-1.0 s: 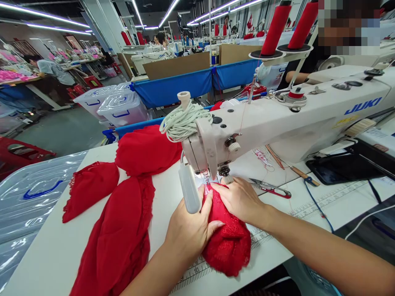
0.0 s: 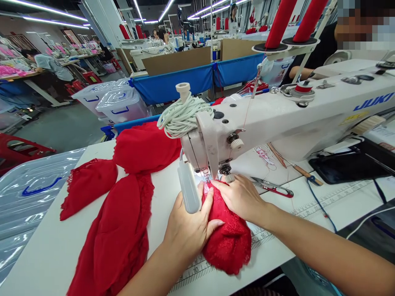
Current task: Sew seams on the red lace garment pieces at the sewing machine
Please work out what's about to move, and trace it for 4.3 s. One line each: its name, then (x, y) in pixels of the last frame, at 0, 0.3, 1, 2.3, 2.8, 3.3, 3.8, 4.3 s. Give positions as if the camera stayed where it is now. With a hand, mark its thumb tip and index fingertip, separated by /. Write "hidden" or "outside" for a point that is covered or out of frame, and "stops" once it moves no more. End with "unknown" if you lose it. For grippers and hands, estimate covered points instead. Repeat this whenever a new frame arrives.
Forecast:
left hand: (220, 219)/(210, 191) (217, 212)/(214, 192) (222, 221)/(210, 191) (223, 223)/(211, 190) (227, 227)/(211, 191) (222, 226)/(212, 194) stops

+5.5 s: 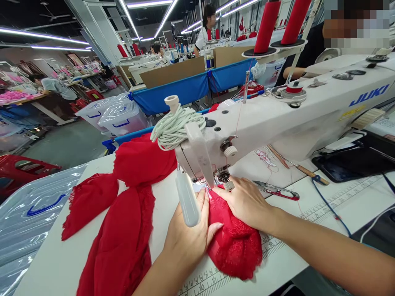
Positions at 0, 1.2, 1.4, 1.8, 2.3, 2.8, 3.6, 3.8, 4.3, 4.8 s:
left hand: (217, 220)/(209, 195) (223, 226)/(208, 194) (222, 226)/(208, 194) (221, 225)/(208, 194) (219, 224)/(207, 193) (222, 227)/(211, 199) (227, 237)/(212, 202) stops
right hand: (224, 194)/(219, 195) (227, 194)/(221, 196) (227, 194)/(221, 197) (225, 193)/(216, 190) (225, 193)/(213, 187) (226, 189)/(221, 188) (228, 189)/(223, 182) (230, 189)/(222, 181) (230, 196)/(219, 200) (229, 196)/(220, 201)

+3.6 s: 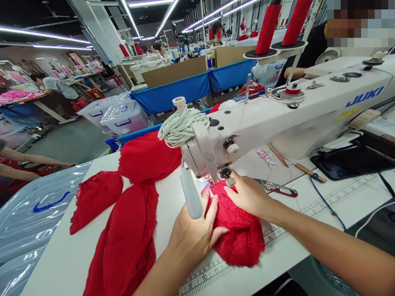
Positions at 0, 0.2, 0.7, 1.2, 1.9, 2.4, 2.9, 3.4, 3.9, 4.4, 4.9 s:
right hand: (229, 186)/(224, 179) (231, 186)/(223, 178) (231, 192)/(221, 196) (230, 192)/(222, 197) (229, 190)/(220, 192) (231, 191)/(223, 197) (232, 190)/(226, 193) (233, 195)/(220, 192) stops

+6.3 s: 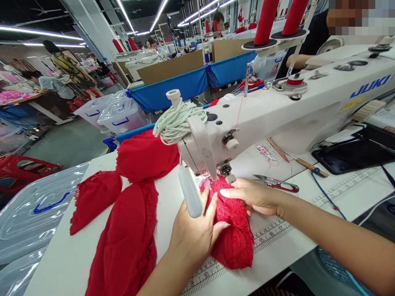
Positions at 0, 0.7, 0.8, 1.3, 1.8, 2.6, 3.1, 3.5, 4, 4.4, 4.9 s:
red lace garment piece: (231, 224) (235, 224) (235, 224) (235, 223) (235, 222) (235, 221) (235, 221) (235, 221) (234, 219) (233, 216) (232, 214)
left hand: (226, 222)/(215, 195) (229, 227)/(215, 197) (229, 227)/(216, 196) (225, 225)/(215, 198) (230, 228)/(217, 198) (230, 229)/(215, 196) (230, 230)/(215, 197) (229, 228)/(216, 197) stops
right hand: (220, 194)/(221, 202) (232, 192)/(222, 188) (233, 194)/(220, 190) (232, 195)/(220, 189) (232, 194)/(222, 189) (231, 191)/(219, 186) (227, 190)/(218, 187) stops

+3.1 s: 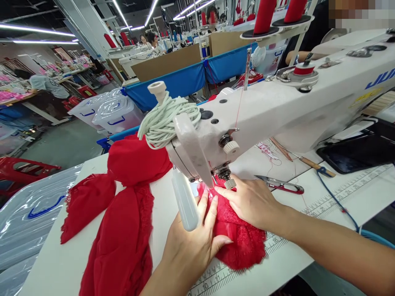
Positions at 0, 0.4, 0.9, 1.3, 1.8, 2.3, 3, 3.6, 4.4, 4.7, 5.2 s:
red lace garment piece: (236, 228) (236, 228) (235, 225) (234, 222) (232, 220) (232, 220) stops
left hand: (231, 239)/(214, 201) (229, 235)/(215, 201) (232, 236)/(214, 200) (229, 233)/(214, 199) (231, 234)/(214, 200) (231, 233)/(215, 200) (229, 228)/(214, 198) (229, 227)/(213, 196) (224, 221)/(214, 195) stops
right hand: (227, 193)/(217, 190) (227, 193)/(218, 189) (230, 192)/(217, 188) (227, 191)/(218, 188) (227, 192)/(217, 189) (227, 192)/(217, 188) (228, 191)/(219, 189) (227, 189)/(218, 187) (229, 186)/(224, 188) (226, 173)/(224, 179) (229, 173)/(223, 178)

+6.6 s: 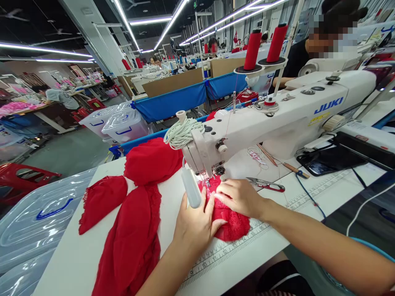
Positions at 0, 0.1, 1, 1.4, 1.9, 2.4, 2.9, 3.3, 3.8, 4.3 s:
red lace garment piece: (225, 211) (225, 213) (229, 216) (230, 214) (230, 201) (229, 198) stops
left hand: (225, 216)/(212, 197) (227, 220)/(212, 205) (208, 199)/(203, 197) (212, 200)/(207, 199) (213, 200)/(205, 199) (211, 199)/(207, 199) (208, 197)/(203, 198) (205, 196)/(199, 199) (204, 195)/(197, 201) (212, 200)/(206, 200)
right hand: (218, 191)/(221, 196) (214, 200)/(220, 202) (221, 210)/(222, 198) (223, 206)/(223, 199) (236, 189)/(235, 192) (240, 184)/(237, 185) (242, 183)/(239, 183) (241, 185)/(240, 188) (242, 184)/(241, 185) (242, 179)/(239, 181)

